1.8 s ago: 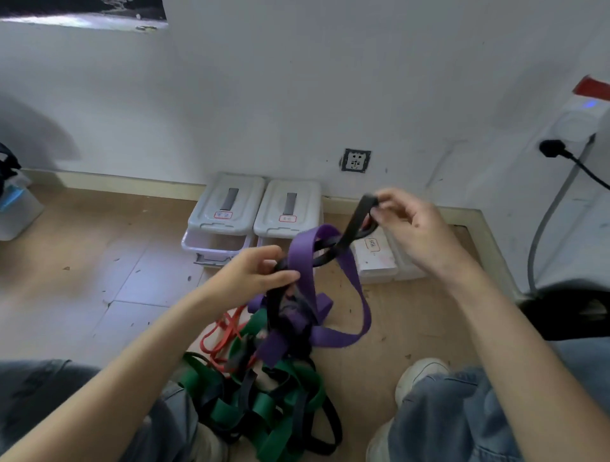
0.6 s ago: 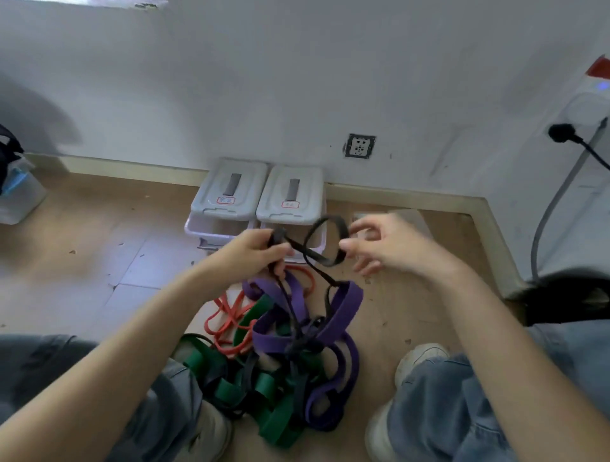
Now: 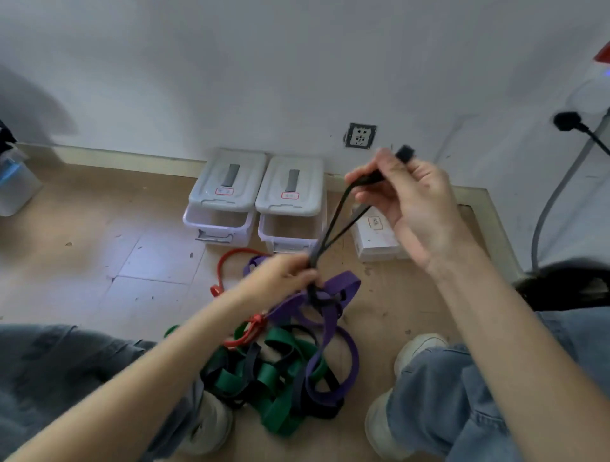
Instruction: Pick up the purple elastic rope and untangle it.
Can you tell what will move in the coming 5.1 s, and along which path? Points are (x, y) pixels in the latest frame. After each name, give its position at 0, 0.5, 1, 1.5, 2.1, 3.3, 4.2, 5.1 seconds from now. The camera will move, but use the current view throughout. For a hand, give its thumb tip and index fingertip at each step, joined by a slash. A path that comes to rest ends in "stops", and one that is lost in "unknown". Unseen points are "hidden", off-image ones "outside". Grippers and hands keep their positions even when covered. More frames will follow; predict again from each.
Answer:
purple elastic band: (326, 319) (310, 297) (326, 314) (296, 289) (299, 368) (283, 292) (283, 296) (296, 290)
thin black elastic band: (329, 238) (334, 236) (339, 228) (288, 237) (320, 249) (301, 226) (298, 243) (328, 234)
left hand: (315, 275)/(321, 276) (326, 257)/(323, 229) (337, 259)/(336, 245) (313, 189)/(322, 229) (322, 300)/(310, 302) (304, 181)/(316, 197) (291, 193)/(297, 203) (302, 197)/(289, 220)
right hand: (372, 153)/(359, 170) (325, 209)/(326, 219) (331, 215)/(329, 208) (340, 269)/(343, 230) (364, 151)/(358, 162) (313, 225)/(315, 239) (312, 228)/(312, 234) (317, 216)/(319, 223)

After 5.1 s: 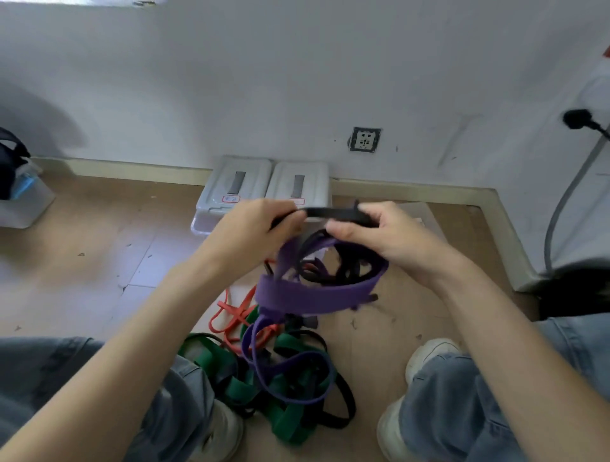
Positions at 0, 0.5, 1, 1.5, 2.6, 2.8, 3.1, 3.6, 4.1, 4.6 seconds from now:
purple elastic band: (303, 300) (310, 313) (323, 284) (328, 325) (294, 319) (315, 309) (309, 331) (325, 324) (278, 298) (316, 298)
thin black elastic band: (334, 243) (322, 254) (327, 222) (347, 258) (325, 261) (324, 227) (317, 244) (343, 236) (333, 292) (335, 302)
left hand: (307, 206)/(294, 230) (289, 211)/(282, 197) (306, 176)/(321, 172) (344, 289)/(342, 253) (309, 263)/(306, 257) (346, 194)/(336, 198) (327, 209)/(318, 217) (338, 296)/(344, 272) (307, 161)/(302, 195) (320, 249)/(308, 228)
right hand: (323, 226)/(324, 232) (333, 258)/(338, 225) (367, 172)/(343, 213) (354, 184)/(341, 213) (363, 229)/(389, 250) (340, 226)/(325, 209) (335, 245)/(316, 236) (381, 174)/(381, 177) (350, 238)/(339, 197) (341, 200)/(342, 217)

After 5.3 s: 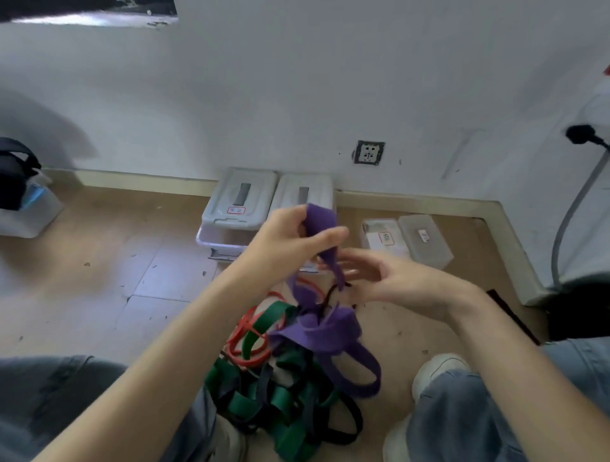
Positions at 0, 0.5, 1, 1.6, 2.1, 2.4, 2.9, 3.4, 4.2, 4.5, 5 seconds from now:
purple elastic band: (322, 319) (355, 308) (336, 307) (340, 303) (350, 315) (332, 299) (326, 291) (313, 307) (344, 318) (336, 315) (353, 308)
thin black elastic band: (326, 305) (326, 324) (326, 324) (326, 324) (326, 324) (326, 324) (328, 327) (319, 340) (334, 288) (325, 276) (333, 255)
left hand: (345, 230)/(338, 231) (352, 323)/(349, 298) (302, 196)/(309, 198) (370, 329)/(366, 282) (367, 301)/(358, 256) (332, 245)/(339, 244) (336, 247)/(335, 268) (350, 273)/(345, 268) (325, 255)/(334, 250) (286, 247)/(273, 227) (308, 245)/(319, 262)
right hand: (334, 302)/(315, 267) (386, 185)/(382, 189) (369, 224)/(359, 243) (343, 222)/(332, 222) (334, 262)/(333, 270) (346, 275)/(348, 260) (379, 201)/(361, 220) (324, 245)/(321, 242) (342, 238)/(364, 247) (355, 228)/(359, 230) (383, 191)/(374, 192)

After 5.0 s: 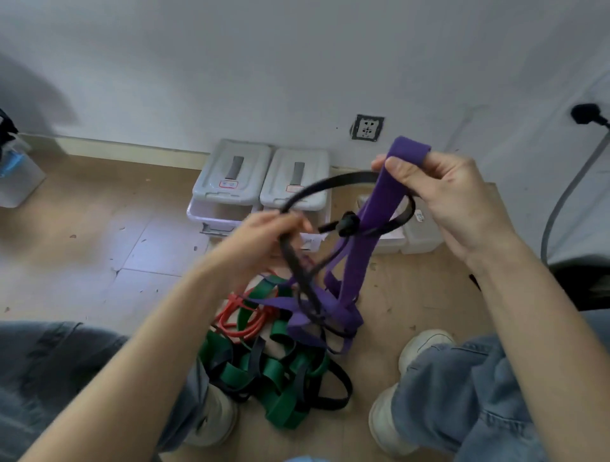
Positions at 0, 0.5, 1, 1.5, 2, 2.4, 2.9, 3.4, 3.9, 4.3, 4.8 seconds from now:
purple elastic band: (348, 281) (320, 315) (327, 306) (320, 315) (321, 318) (331, 300) (343, 292) (327, 290) (296, 302) (299, 309) (297, 298)
thin black elastic band: (329, 229) (286, 293) (328, 218) (309, 244) (305, 224) (323, 231) (342, 206) (327, 233) (324, 237) (369, 237) (320, 235)
left hand: (304, 218)/(315, 235) (332, 259)/(324, 274) (298, 220)/(301, 238) (330, 170)/(336, 166) (313, 195)/(310, 212) (337, 236)/(344, 231) (338, 210)/(337, 223) (279, 217)/(277, 242) (334, 228)/(335, 222) (296, 222)/(297, 245) (292, 197)/(308, 218)
right hand: (384, 160)/(375, 161) (336, 275)/(328, 230) (380, 174)/(375, 182) (299, 247)/(295, 233) (344, 241)/(345, 206) (322, 206)/(313, 217) (385, 139)/(363, 150) (367, 181)/(352, 191) (329, 226)/(321, 221) (373, 220)/(373, 207) (312, 276)/(298, 244)

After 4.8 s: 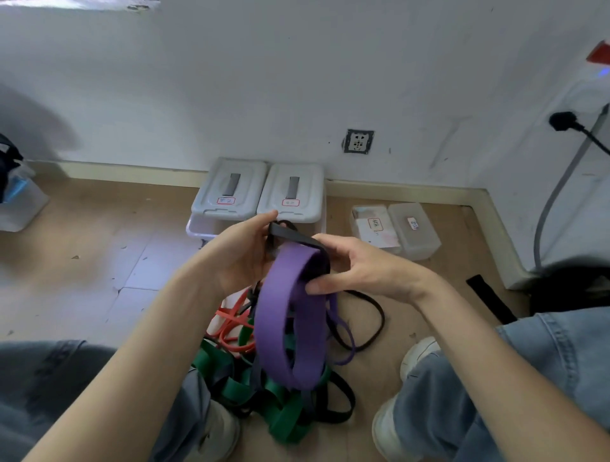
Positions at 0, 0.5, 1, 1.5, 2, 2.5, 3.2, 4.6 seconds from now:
purple elastic band: (291, 310) (315, 283) (325, 298) (324, 269) (316, 300) (312, 293) (320, 313) (331, 329)
thin black elastic band: (310, 248) (301, 249) (315, 265) (263, 244) (277, 251) (278, 264) (287, 267) (305, 237)
left hand: (283, 212)/(299, 232) (229, 208)/(233, 218) (314, 269)/(300, 251) (261, 220)/(261, 225) (288, 221)/(295, 230) (292, 236)/(290, 255) (284, 249)/(293, 253) (311, 217)/(316, 218)
right hand: (304, 287)/(290, 257) (337, 242)/(341, 261) (333, 241)/(333, 236) (342, 234)/(334, 215) (316, 259)/(320, 230) (333, 232)/(342, 225) (319, 256)/(311, 252) (339, 222)/(345, 193)

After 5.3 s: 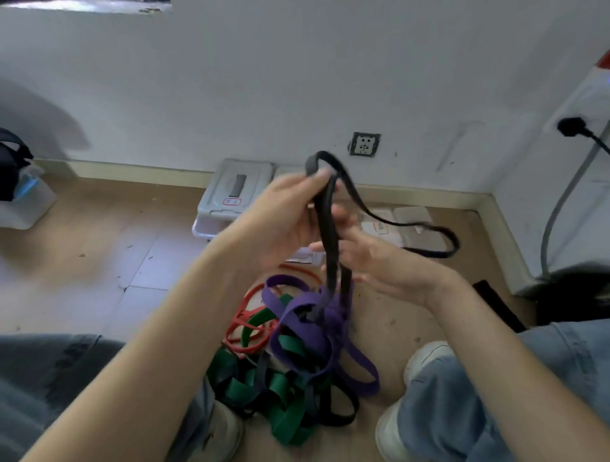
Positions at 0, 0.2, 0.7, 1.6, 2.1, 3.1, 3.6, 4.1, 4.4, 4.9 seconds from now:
purple elastic band: (319, 329) (316, 336) (320, 313) (317, 313) (322, 297) (352, 239) (321, 283) (324, 224) (364, 193) (323, 255)
thin black elastic band: (334, 224) (344, 235) hidden (318, 251) (298, 259) (343, 366) stops
left hand: (330, 171)/(342, 188) (325, 147)/(346, 168) (336, 155)/(348, 178) (327, 229)/(329, 240) (317, 219)/(311, 240) (348, 268)/(344, 214) (358, 262)/(346, 266) (303, 135)/(317, 141) (366, 331)/(367, 287) (288, 231)/(300, 206)
right hand: (327, 248)/(307, 226) (321, 226)/(317, 240) (325, 247)/(309, 240) (349, 235)/(350, 261) (328, 270)/(338, 266) (357, 194)/(349, 174) (397, 194)/(385, 218) (328, 243)/(326, 226) (368, 190)/(357, 183) (351, 239)/(334, 247)

